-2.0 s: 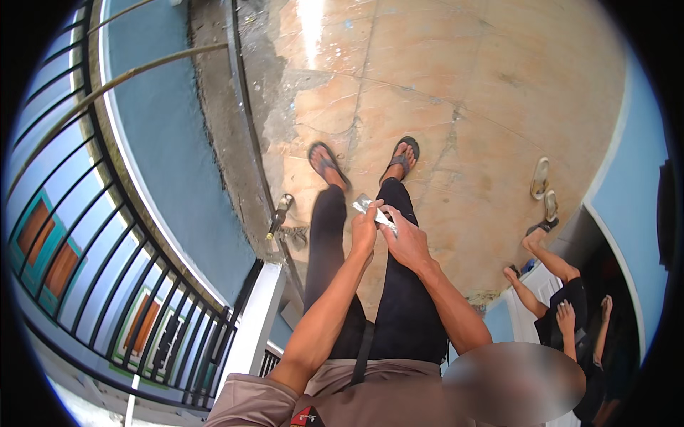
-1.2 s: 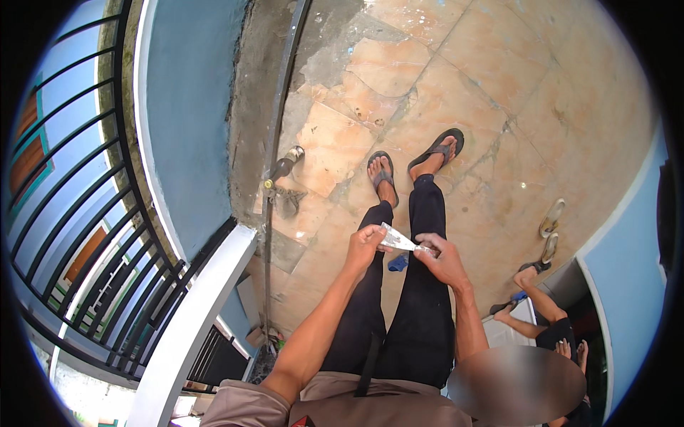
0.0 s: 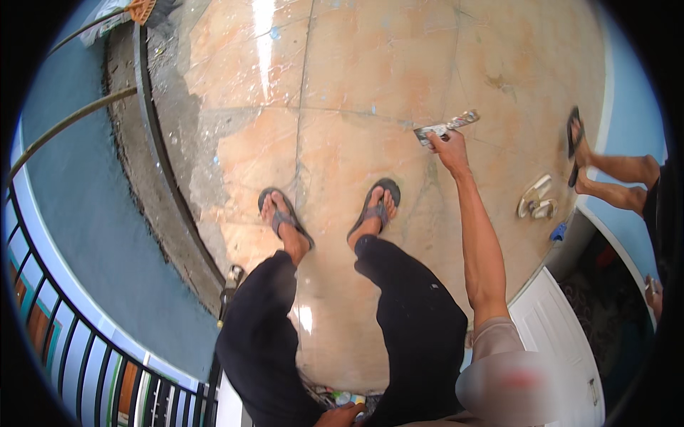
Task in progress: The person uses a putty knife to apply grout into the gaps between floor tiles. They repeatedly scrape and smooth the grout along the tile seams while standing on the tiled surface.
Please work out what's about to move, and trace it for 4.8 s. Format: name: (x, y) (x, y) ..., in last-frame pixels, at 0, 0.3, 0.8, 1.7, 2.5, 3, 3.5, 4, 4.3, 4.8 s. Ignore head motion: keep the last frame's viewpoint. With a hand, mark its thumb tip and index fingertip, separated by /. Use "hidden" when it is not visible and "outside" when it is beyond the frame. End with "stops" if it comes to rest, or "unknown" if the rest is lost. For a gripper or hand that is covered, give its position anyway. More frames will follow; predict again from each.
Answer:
metal putty knife with wooden handle: (447, 127) (417, 93) (398, 86) (386, 74) (406, 77) (393, 85) (393, 86) (402, 89) stops
left hand: (356, 417)/(360, 405) (251, 262)/(247, 228) (240, 254)/(237, 221) (246, 228)/(247, 199) (231, 186)/(231, 166) (240, 157)/(251, 124) (258, 152)/(267, 107) stops
right hand: (428, 134)/(428, 136) (401, 102)/(400, 102) (386, 103)/(390, 100) (375, 88)/(376, 88) (387, 92)/(386, 91) (384, 98)/(382, 94) (382, 102)/(382, 97) (391, 100)/(389, 99) (391, 98)/(391, 99) (385, 98)/(385, 97)

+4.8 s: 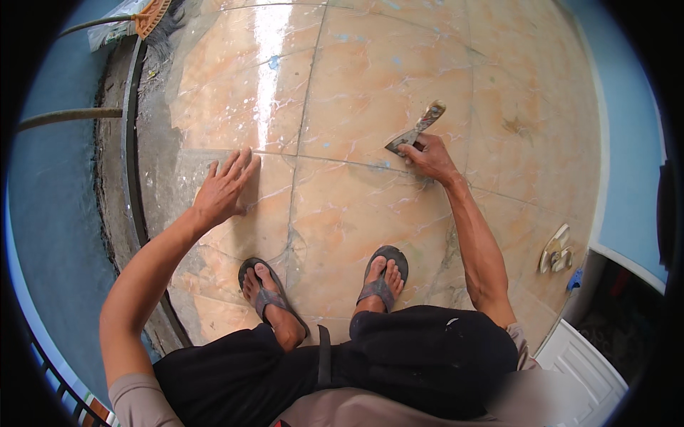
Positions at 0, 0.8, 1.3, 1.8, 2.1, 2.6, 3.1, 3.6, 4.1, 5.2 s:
metal putty knife with wooden handle: (415, 131) (405, 139) (400, 138) (390, 135) (412, 127) (421, 129) (474, 143) (442, 133) (409, 118) (380, 128)
right hand: (398, 149)/(397, 149) (394, 156)/(391, 155) (389, 157)/(387, 155) (385, 149)/(384, 147) (398, 147)/(397, 145) (403, 145)/(402, 143) (447, 141)/(446, 145) (417, 139)/(416, 143) (396, 124)/(397, 128) (361, 137)/(364, 137)

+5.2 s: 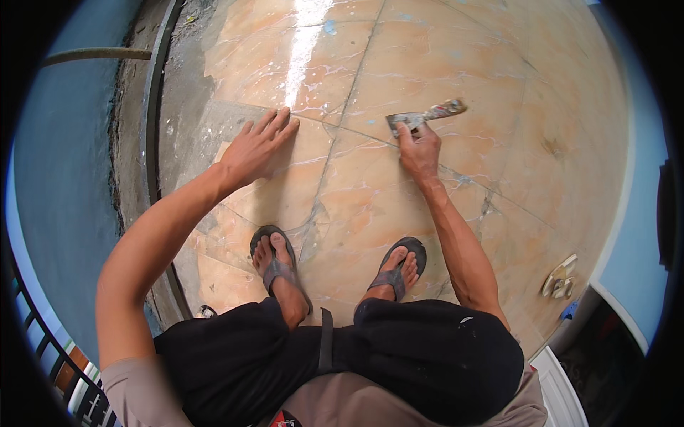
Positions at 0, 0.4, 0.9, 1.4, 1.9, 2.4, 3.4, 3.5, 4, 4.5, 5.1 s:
metal putty knife with wooden handle: (425, 116) (404, 110) (425, 107) (420, 97) (391, 108) (375, 107) (393, 73) (382, 87) (383, 88) (377, 100) (473, 97)
right hand: (404, 122)/(407, 122) (387, 120)/(391, 122) (393, 119)/(394, 119) (395, 108)/(396, 108) (372, 121)/(375, 122) (365, 120)/(366, 120) (371, 90)/(373, 90) (364, 103)/(367, 102) (364, 102)/(366, 101) (365, 118)/(368, 115) (453, 108)/(453, 106)

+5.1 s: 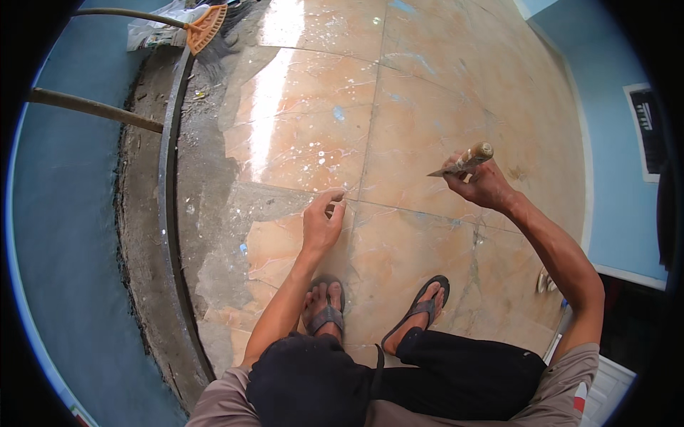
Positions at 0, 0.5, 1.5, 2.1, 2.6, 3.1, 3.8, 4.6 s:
metal putty knife with wooden handle: (460, 163) (385, 228) (378, 195) (373, 214) (379, 177) (376, 186) (381, 169) (375, 178)
left hand: (343, 206)/(341, 193) (363, 259)/(367, 239) (368, 263)/(370, 239) (366, 261)/(369, 237) stops
right hand: (447, 175)/(446, 173) (389, 219)/(383, 204) (378, 190)/(373, 172) (375, 200)/(370, 182) (382, 174)/(376, 158) (381, 176)/(375, 162) (384, 163)/(378, 148) (379, 168)/(373, 152)

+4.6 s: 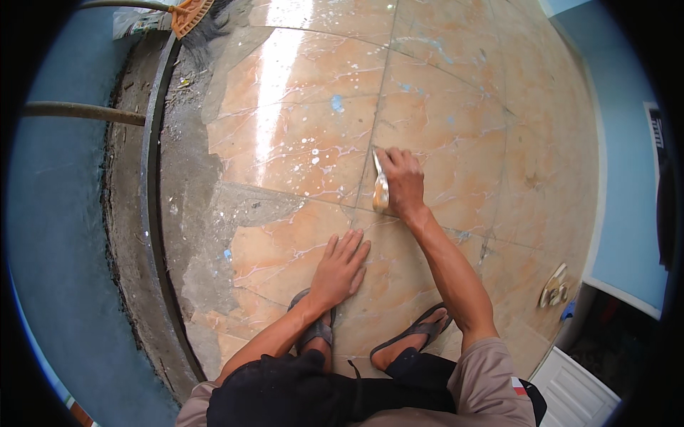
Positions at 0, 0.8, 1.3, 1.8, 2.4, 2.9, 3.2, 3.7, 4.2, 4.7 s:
metal putty knife with wooden handle: (381, 178) (385, 222) (409, 199) (405, 207) (407, 172) (392, 188) (413, 165) (405, 226) (419, 193) (427, 179)
right hand: (386, 167)/(380, 148) (391, 198)/(388, 181) (407, 195)/(405, 176) (410, 198)/(406, 178) (410, 173)/(406, 154) (399, 181)/(394, 162) (413, 167)/(410, 148) (412, 200)/(409, 181) (423, 183)/(422, 167) (431, 181)/(429, 162)

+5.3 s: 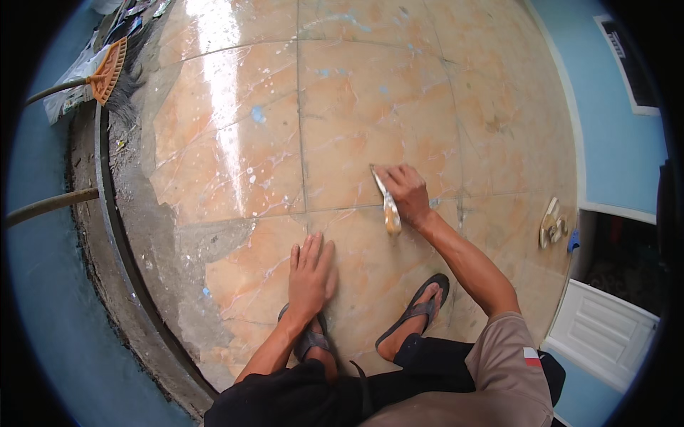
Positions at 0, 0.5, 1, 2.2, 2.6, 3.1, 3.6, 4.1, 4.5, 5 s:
metal putty knife with wooden handle: (387, 199) (377, 150) (367, 168) (353, 177) (346, 177) (332, 172) (319, 134) (316, 131) (319, 147) (321, 160)
right hand: (388, 178)/(379, 160) (381, 148)/(373, 130) (368, 156)/(360, 141) (355, 157)/(346, 142) (347, 156)/(337, 142) (332, 150)/(322, 138) (324, 128)/(316, 117) (322, 121)/(312, 109) (324, 132)/(313, 119) (323, 138)/(317, 130)

